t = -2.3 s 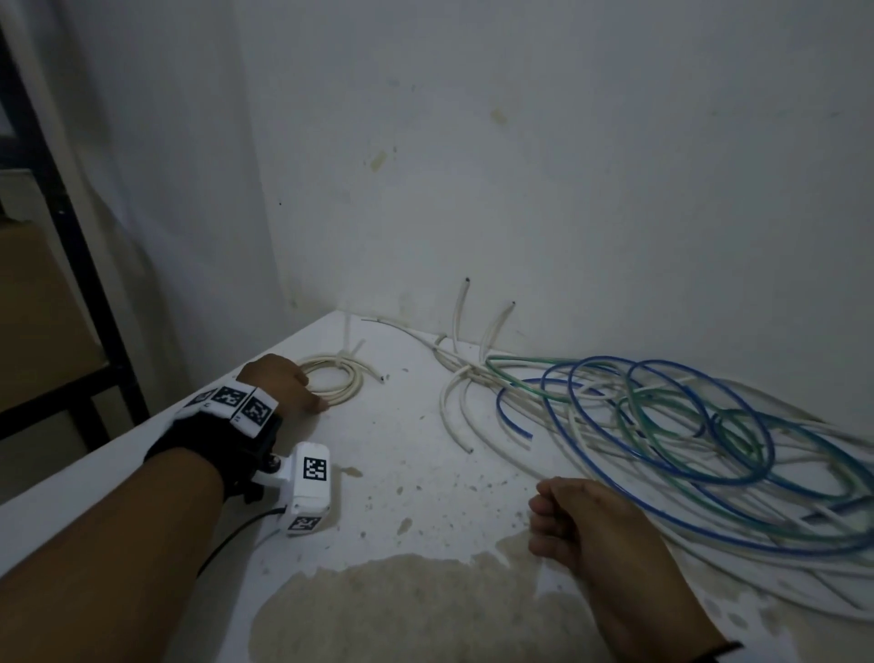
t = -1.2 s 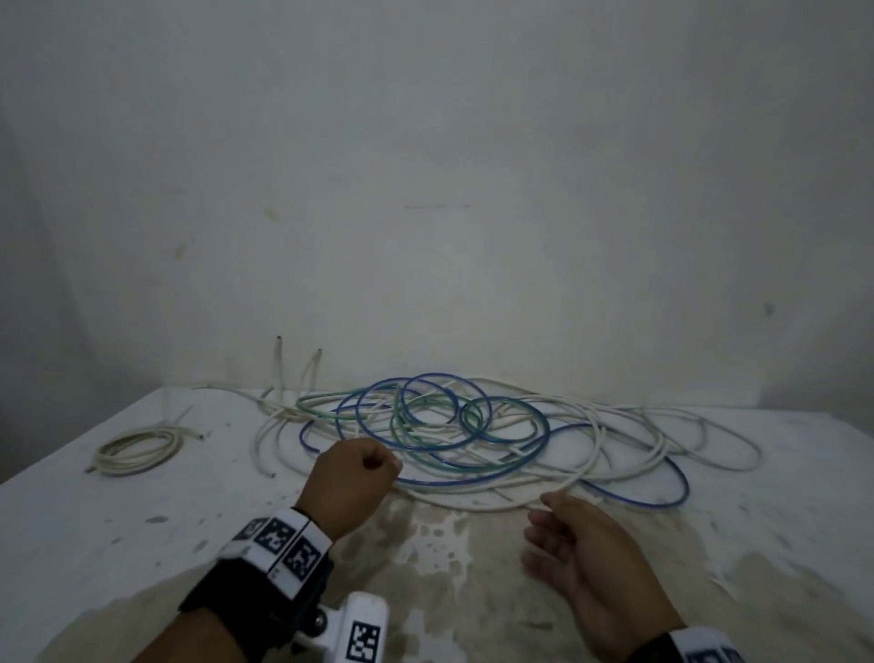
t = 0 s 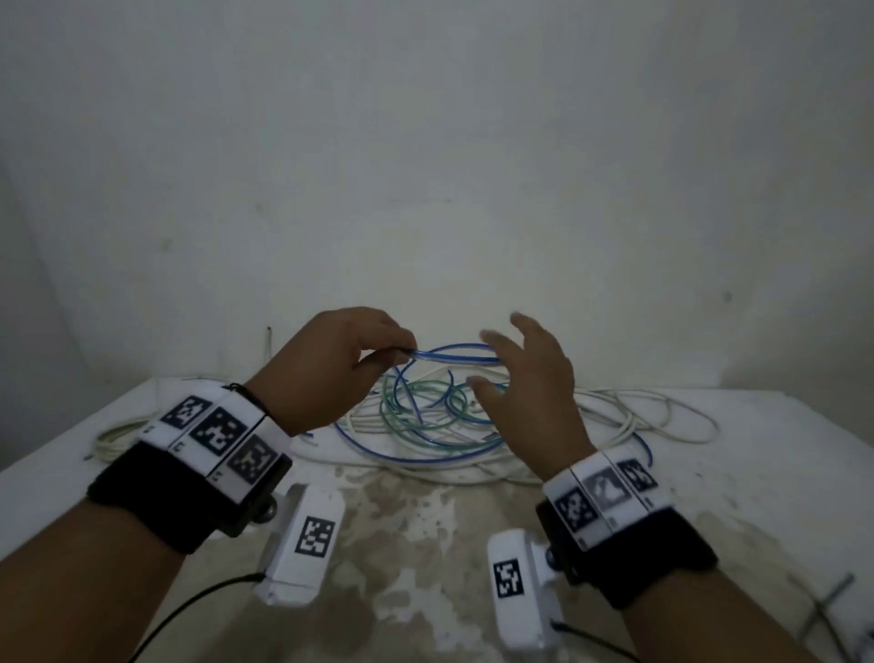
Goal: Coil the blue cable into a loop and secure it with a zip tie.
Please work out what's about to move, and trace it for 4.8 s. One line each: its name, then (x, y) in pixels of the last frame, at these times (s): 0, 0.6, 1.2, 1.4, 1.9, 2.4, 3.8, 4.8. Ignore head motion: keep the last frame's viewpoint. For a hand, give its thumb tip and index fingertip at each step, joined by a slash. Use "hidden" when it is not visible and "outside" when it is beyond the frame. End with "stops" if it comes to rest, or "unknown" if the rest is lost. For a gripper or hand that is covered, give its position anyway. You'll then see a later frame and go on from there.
blue cable: (448, 354) (437, 280) (487, 289) (436, 316) (447, 281) (435, 257) (428, 357) (402, 401)
left hand: (407, 349)/(416, 349) (291, 279)/(290, 281) (263, 317)/(250, 357) (270, 276)/(264, 316) (362, 318)/(372, 355) (291, 282)/(330, 268) (468, 442)/(492, 447) (392, 412)/(400, 396)
right hand: (475, 374)/(479, 336) (563, 298)/(567, 326) (622, 314)/(630, 337) (541, 376)/(567, 307) (473, 283)/(459, 294) (508, 312)/(504, 321) (427, 372)/(418, 373) (480, 355)/(472, 379)

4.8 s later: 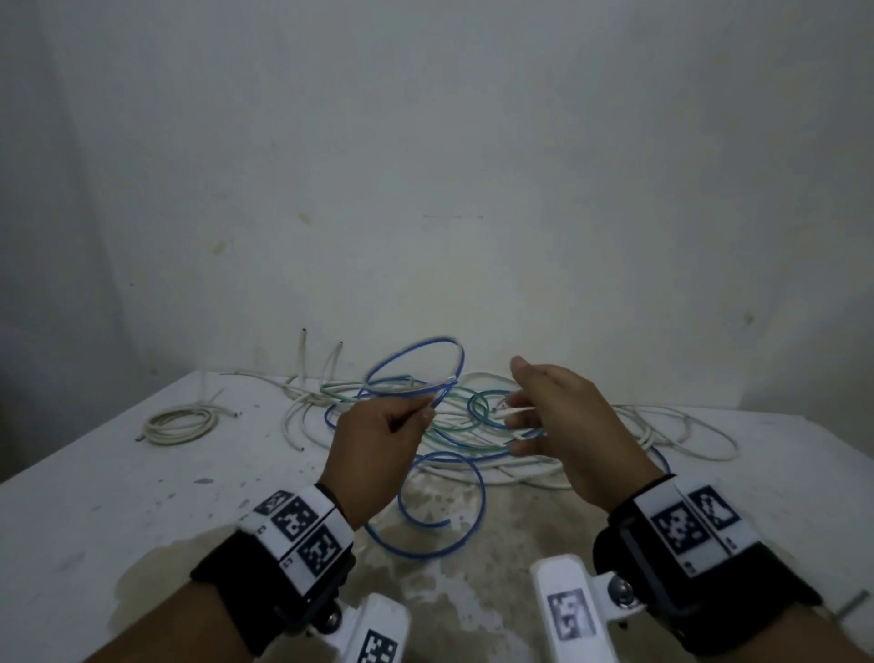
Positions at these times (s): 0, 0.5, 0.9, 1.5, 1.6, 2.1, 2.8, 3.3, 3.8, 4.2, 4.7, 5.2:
blue cable: (434, 399) (403, 387) (424, 387) (486, 460) (463, 468) (456, 462) (458, 460) (454, 470) (464, 466) (511, 394) (536, 351) (535, 381)
left hand: (429, 406)/(435, 393) (389, 389)/(399, 383) (417, 386)/(434, 384) (447, 403)/(454, 404) (448, 405)/(456, 404) (462, 403)/(472, 388) (466, 397)/(477, 388) (445, 384)/(463, 379) (438, 377)/(452, 372) (434, 404)/(455, 384) (474, 486)/(461, 470) (434, 392)/(450, 427)
right hand: (513, 357)/(504, 380) (483, 422)/(495, 428) (526, 382)/(519, 387) (484, 391)/(478, 408) (476, 436)/(463, 435) (488, 428)/(464, 444) (499, 407)/(456, 411) (496, 436)/(465, 443) (502, 436)/(475, 441) (554, 359)/(542, 364) (601, 324)/(595, 308) (573, 384)/(563, 371)

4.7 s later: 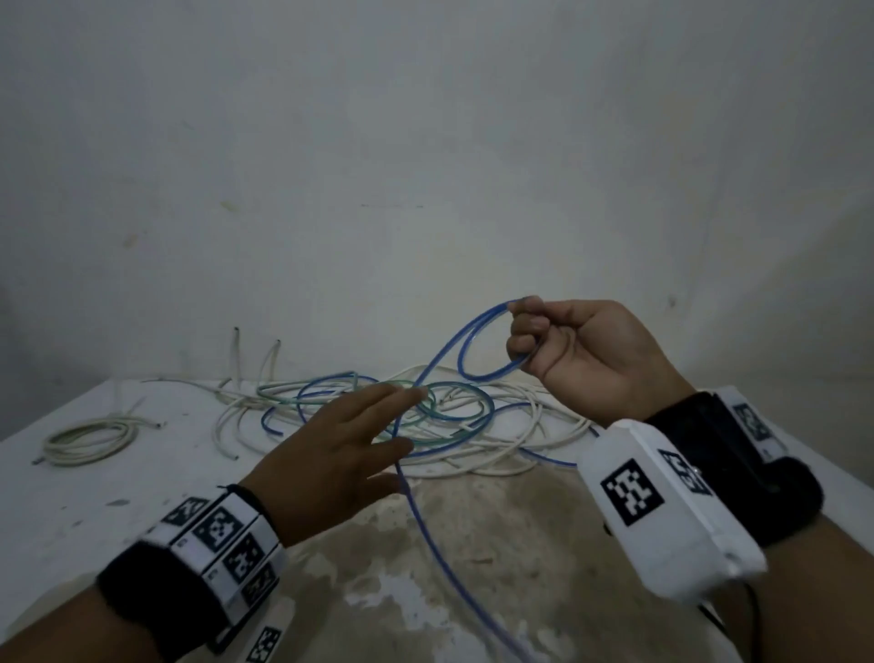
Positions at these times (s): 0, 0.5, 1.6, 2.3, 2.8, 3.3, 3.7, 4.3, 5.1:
blue cable: (471, 342) (472, 373) (413, 421) (409, 442) (396, 441) (387, 471) (439, 471) (446, 461) (384, 411)
left hand: (413, 484)/(401, 468) (368, 390)/(387, 425) (449, 447)/(463, 432) (429, 400)/(436, 397) (424, 393)/(424, 386) (421, 401)/(421, 414) (436, 404)/(448, 396) (415, 375)/(450, 404) (340, 357)/(363, 377)
right hand: (533, 312)/(527, 296) (510, 373)/(500, 361) (431, 403)/(417, 399) (422, 415)/(397, 419) (418, 419)/(400, 446) (416, 428)/(397, 453) (439, 387)/(419, 401) (449, 376)/(424, 367) (442, 513)/(446, 512)

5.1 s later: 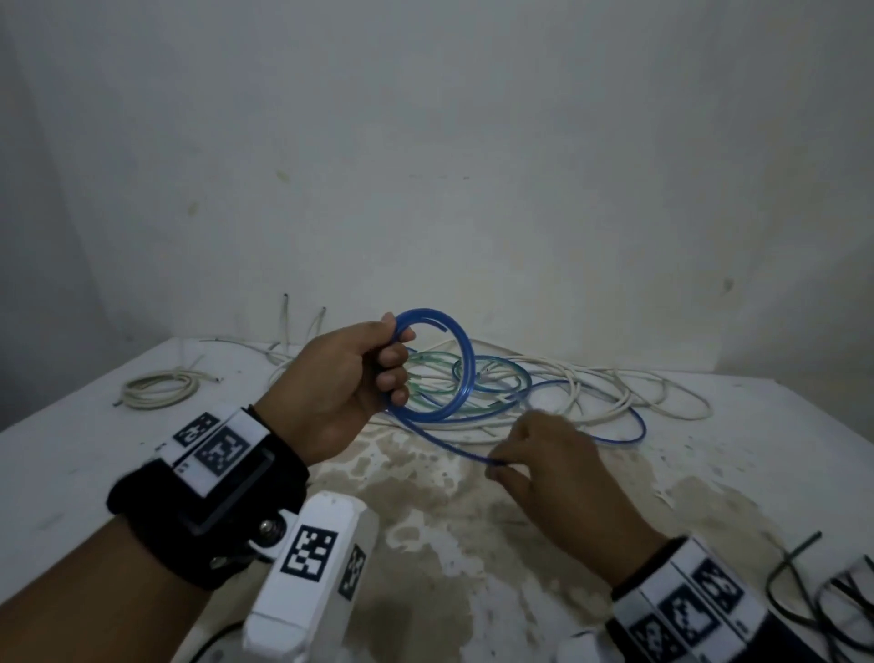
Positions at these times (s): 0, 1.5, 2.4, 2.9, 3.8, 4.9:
blue cable: (432, 369) (445, 442) (534, 434) (673, 529) (625, 536) (503, 454)
left hand: (393, 314)/(414, 333) (438, 374)/(431, 413) (497, 370)/(516, 403) (636, 452)/(647, 490) (576, 471)/(590, 487) (469, 421)/(492, 424)
right hand: (482, 471)/(485, 470) (496, 406)/(474, 384) (576, 399)/(567, 368) (726, 487)/(707, 459) (816, 636)/(846, 646) (561, 474)/(554, 499)

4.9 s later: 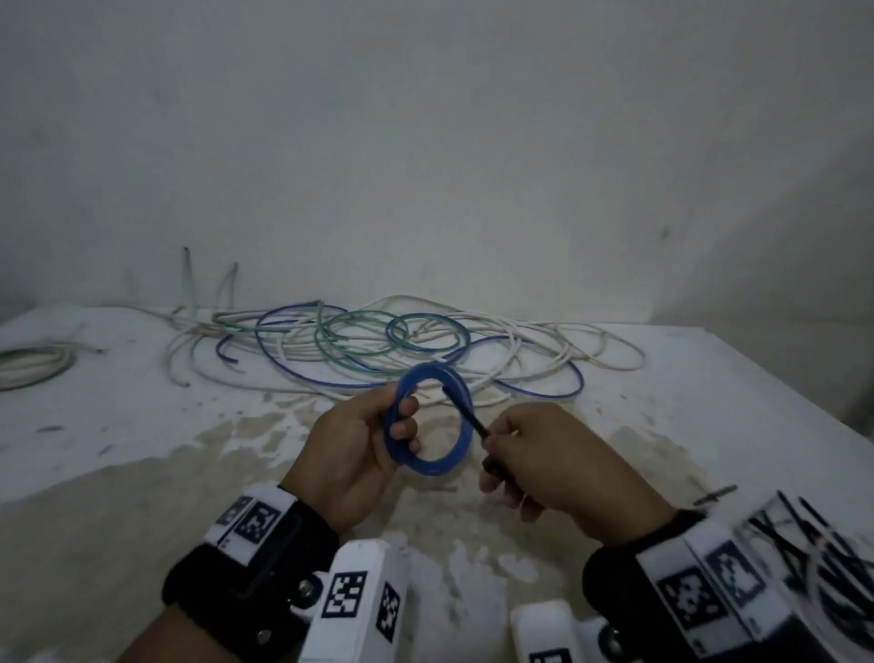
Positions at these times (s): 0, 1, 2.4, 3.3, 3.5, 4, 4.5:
blue cable: (429, 418) (419, 460) (426, 484) (435, 487) (437, 490) (438, 481) (440, 483)
black zip tie: (472, 421) (401, 396) (445, 406) (456, 409) (450, 410) (450, 395) (456, 403)
left hand: (391, 384)/(416, 386) (395, 395)/(416, 380) (426, 412)/(449, 394) (443, 411)/(461, 414) (438, 411)/(456, 427) (432, 395)/(456, 394) (447, 411)/(452, 406)
right hand: (492, 436)/(483, 465) (418, 420)/(405, 438) (454, 393)/(443, 389) (447, 407)/(445, 421) (453, 402)/(445, 410) (450, 396)/(439, 396) (456, 400)/(436, 401)

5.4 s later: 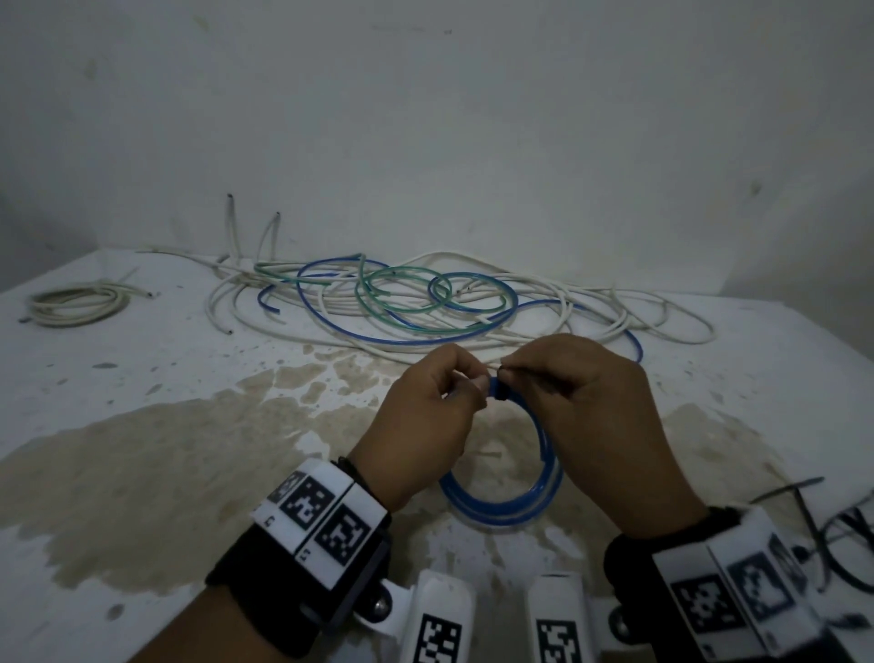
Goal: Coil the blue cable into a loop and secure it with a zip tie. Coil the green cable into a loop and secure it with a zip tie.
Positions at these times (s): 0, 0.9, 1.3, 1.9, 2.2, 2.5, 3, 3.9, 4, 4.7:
blue cable: (500, 454) (501, 455) (503, 421) (376, 372) (140, 285) (48, 260) (68, 290) (49, 278) stops
black zip tie: (503, 383) (537, 371) (489, 322) (351, 267) (69, 207) outside outside outside stops
left hand: (477, 378)/(486, 391) (509, 385)/(517, 385) (469, 349)/(488, 356) (318, 363)/(335, 362) (80, 293)/(97, 293) (6, 273)/(9, 278) (37, 304)/(35, 312) (208, 289)/(209, 287) (274, 306)/(272, 304) (326, 334)/(333, 333)
right hand: (510, 372)/(498, 367) (518, 364)/(502, 363) (517, 362)/(502, 353) (398, 307)/(382, 331) (303, 295)/(294, 326) (290, 317)/(279, 335) (302, 329)/(290, 342) (315, 311)/(309, 338) (358, 318)/(373, 354) (426, 313)/(411, 304)

